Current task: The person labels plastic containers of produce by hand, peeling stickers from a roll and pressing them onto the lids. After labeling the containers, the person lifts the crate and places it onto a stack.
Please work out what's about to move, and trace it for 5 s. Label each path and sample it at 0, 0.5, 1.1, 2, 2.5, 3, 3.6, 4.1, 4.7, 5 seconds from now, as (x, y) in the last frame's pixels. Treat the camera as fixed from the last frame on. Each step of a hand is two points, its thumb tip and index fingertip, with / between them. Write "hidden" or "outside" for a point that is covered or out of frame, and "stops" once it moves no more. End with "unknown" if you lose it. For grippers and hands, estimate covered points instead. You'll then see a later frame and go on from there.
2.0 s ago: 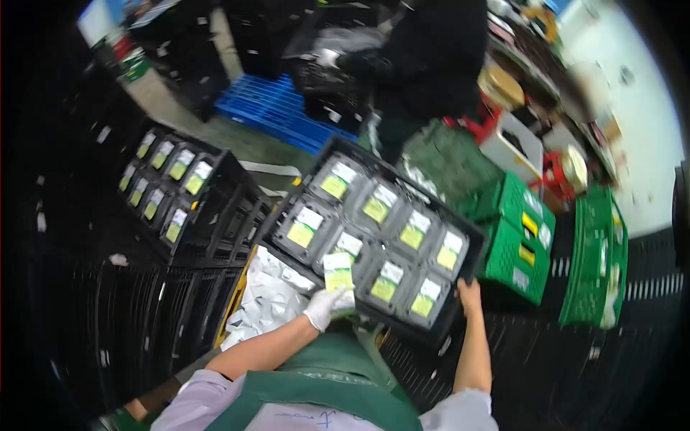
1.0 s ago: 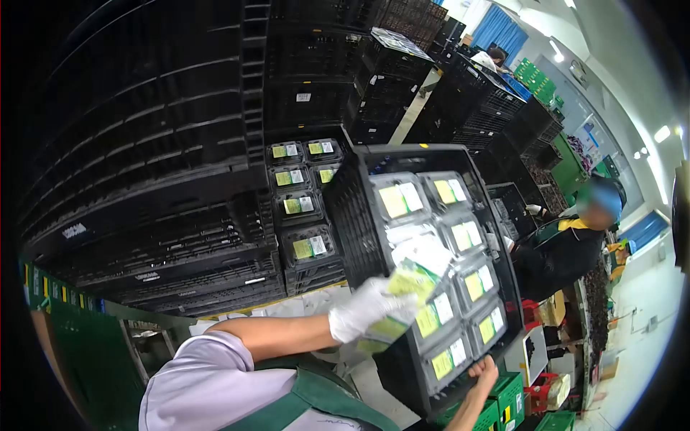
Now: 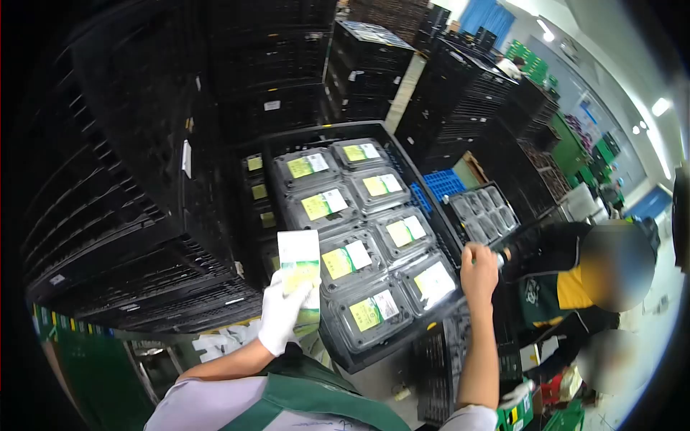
black crate of produce containers: (361, 239) (362, 228) (336, 190) (298, 184) (305, 200) (312, 206) (307, 207) stops
strip of sticker labels: (300, 272) (314, 267) (266, 190) (268, 368) (246, 400) (268, 352) (255, 347) (345, 387) (399, 399) (395, 386)
green and white sticker: hidden hidden hidden hidden hidden hidden hidden hidden (433, 377) (425, 324)
left hand: (307, 289)/(310, 279) (317, 283)/(321, 277) (279, 215)/(285, 208) (260, 386)/(267, 382) outside/(215, 430) (268, 366)/(271, 361) (252, 362)/(256, 361) (331, 394)/(338, 390) (397, 401)/(398, 397) (391, 389)/(389, 388)
right hand: (467, 250)/(468, 250) (424, 195)/(428, 200) (399, 156)/(404, 167) (298, 260)/(305, 244) (296, 267)/(303, 253) (314, 266)/(324, 242) (335, 255)/(349, 252) (367, 391)/(377, 388) (445, 371)/(448, 372) (428, 326)/(438, 324)

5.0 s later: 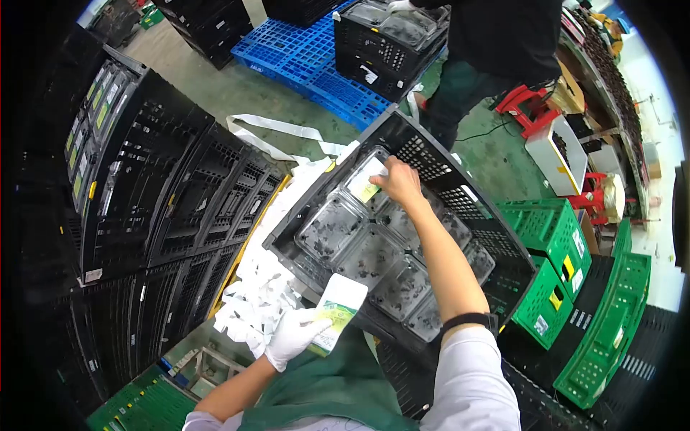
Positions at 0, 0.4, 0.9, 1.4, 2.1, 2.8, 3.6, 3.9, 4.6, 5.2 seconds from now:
strip of sticker labels: (336, 312) (320, 276) (358, 312) (352, 291) (404, 319) (359, 319) (377, 355) (363, 339) (344, 336) (284, 324)
green and white sticker: hidden hidden (408, 235) (414, 211) stops
left hand: (327, 323)/(331, 317) (315, 291)/(320, 280) (353, 318)/(354, 315) (342, 304)/(345, 270) (378, 335)/(380, 332) (329, 305)/(338, 295) (375, 354)/(375, 347) (359, 353)/(361, 344) (343, 327)/(345, 311) (277, 334)/(280, 328)
right hand: (373, 183)/(389, 172) (345, 246)/(348, 239) (421, 225)/(430, 225) (384, 261)/(387, 252) (452, 245)/(465, 237) (389, 329)/(383, 306) (414, 340)/(417, 336) (477, 281)/(489, 274) (367, 329)/(374, 325) (334, 231)/(349, 210)

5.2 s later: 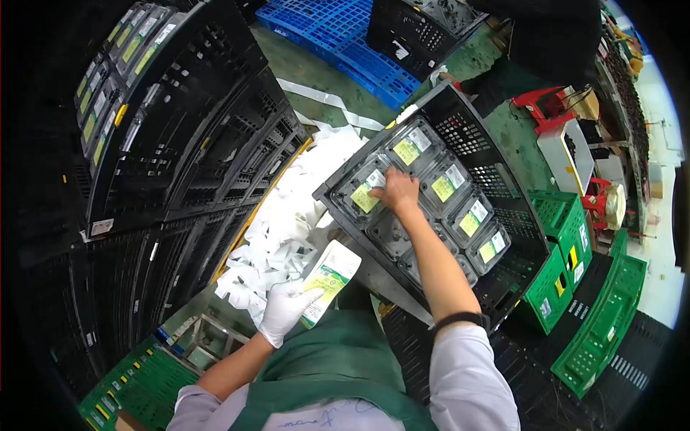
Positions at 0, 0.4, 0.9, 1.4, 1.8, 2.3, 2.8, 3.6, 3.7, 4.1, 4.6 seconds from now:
strip of sticker labels: (328, 282) (333, 284) (354, 301) (369, 303) (373, 323) (392, 305) (396, 327) (432, 314) (440, 318) (435, 314) (430, 322)
green and white sticker: hidden hidden hidden hidden (447, 270) (436, 261) stops
left hand: (320, 294)/(322, 287) (334, 277)/(337, 266) (346, 309)/(347, 304) (371, 298)/(374, 280) (371, 326)/(370, 323) (383, 308)/(384, 301) (392, 335)/(391, 325) (438, 302)/(434, 297) (447, 310)/(443, 301) (432, 328)/(433, 318) (422, 331)/(425, 316)
right hand: (372, 193)/(389, 174) (358, 273)/(365, 270) (407, 228)/(424, 215) (393, 297)/(399, 297) (449, 268)/(461, 261) (423, 288)/(421, 279) (472, 288)/(484, 282) (451, 319)/(453, 318) (465, 313)/(467, 312) (503, 255)/(518, 243) (459, 312)/(457, 307)

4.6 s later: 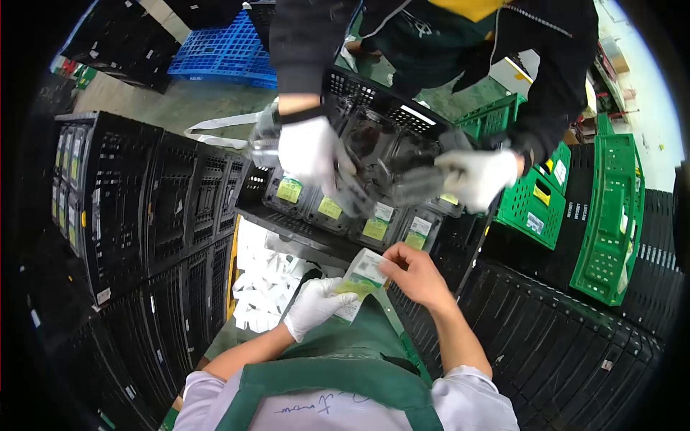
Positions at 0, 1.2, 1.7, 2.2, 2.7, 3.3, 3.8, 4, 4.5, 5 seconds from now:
strip of sticker labels: (359, 283) (292, 248) (319, 233) (323, 228) (369, 256) (305, 256) (259, 286) (256, 283) (272, 285) (290, 269)
green and white sticker: hidden hidden (325, 206) (366, 139) (366, 139) (366, 139) hidden hidden hidden hidden
green and white sticker: hidden hidden hidden hidden (401, 178) (386, 162) hidden hidden hidden hidden
left hand: (354, 294)/(357, 279) (289, 258)/(293, 251) (320, 235)/(320, 228) (317, 243)/(320, 235) (363, 265)/(366, 259) (303, 265)/(289, 231) (253, 297)/(259, 291) (249, 296)/(254, 288) (272, 281)/(271, 264) (289, 283)/(293, 273)
right hand: (382, 265)/(383, 260) (310, 130)/(320, 110) (334, 184)/(343, 179) (338, 171)/(347, 162) (405, 173)/(413, 166) (315, 245)/(325, 241) (283, 178)/(296, 164) (290, 182)/(299, 154) (278, 270)/(287, 268) (334, 210)/(345, 185)

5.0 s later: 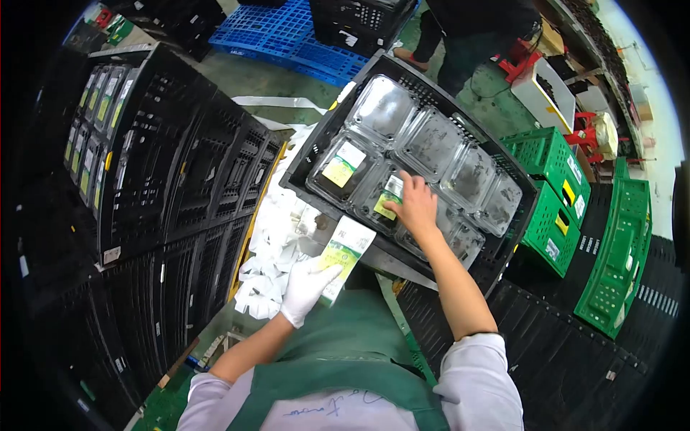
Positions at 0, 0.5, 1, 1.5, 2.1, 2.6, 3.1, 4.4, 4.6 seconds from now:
strip of sticker labels: (342, 256) (372, 275) (391, 290) (377, 264) (404, 303) (391, 287) (357, 251) (386, 224) (389, 228)
green and white sticker: hidden hidden hidden hidden hidden hidden (398, 170) (384, 107) (384, 107)
left hand: (339, 271)/(343, 261) (370, 270)/(369, 251) (381, 304)/(384, 295) (380, 256)/(375, 223) (394, 316)/(393, 309) (380, 301)/(381, 294) (356, 269)/(358, 260) (373, 242)/(374, 235) (377, 245)/(369, 214)
right hand: (385, 205)/(400, 183) (399, 264)/(402, 264) (429, 231)/(446, 216) (374, 299)/(373, 290) (479, 262)/(491, 254) (429, 288)/(431, 283) (414, 163)/(423, 159) (419, 152)/(435, 128) (411, 200)/(416, 200)

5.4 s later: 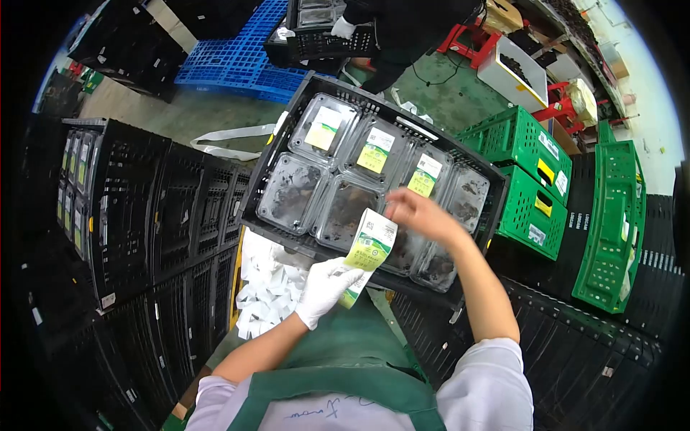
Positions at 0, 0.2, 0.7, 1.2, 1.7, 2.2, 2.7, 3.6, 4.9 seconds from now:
strip of sticker labels: (367, 253) (362, 268) (385, 278) (304, 281) (246, 302) (244, 291) (301, 295) (351, 304) (333, 257)
left hand: (360, 277)/(362, 267) (367, 262)/(365, 248) (378, 288)/(382, 282) (305, 272)/(305, 257) (248, 309)/(253, 299) (241, 285)/(243, 271) (295, 305)/(301, 295) (340, 316)/(345, 310) (335, 270)/(341, 265)
right hand: (393, 208)/(398, 195) (384, 246)/(390, 243) (462, 202)/(476, 180) (311, 277)/(321, 271) (295, 181)/(304, 173) (256, 285)/(267, 281) (351, 219)/(364, 196) (398, 240)/(412, 217) (475, 238)/(494, 228)

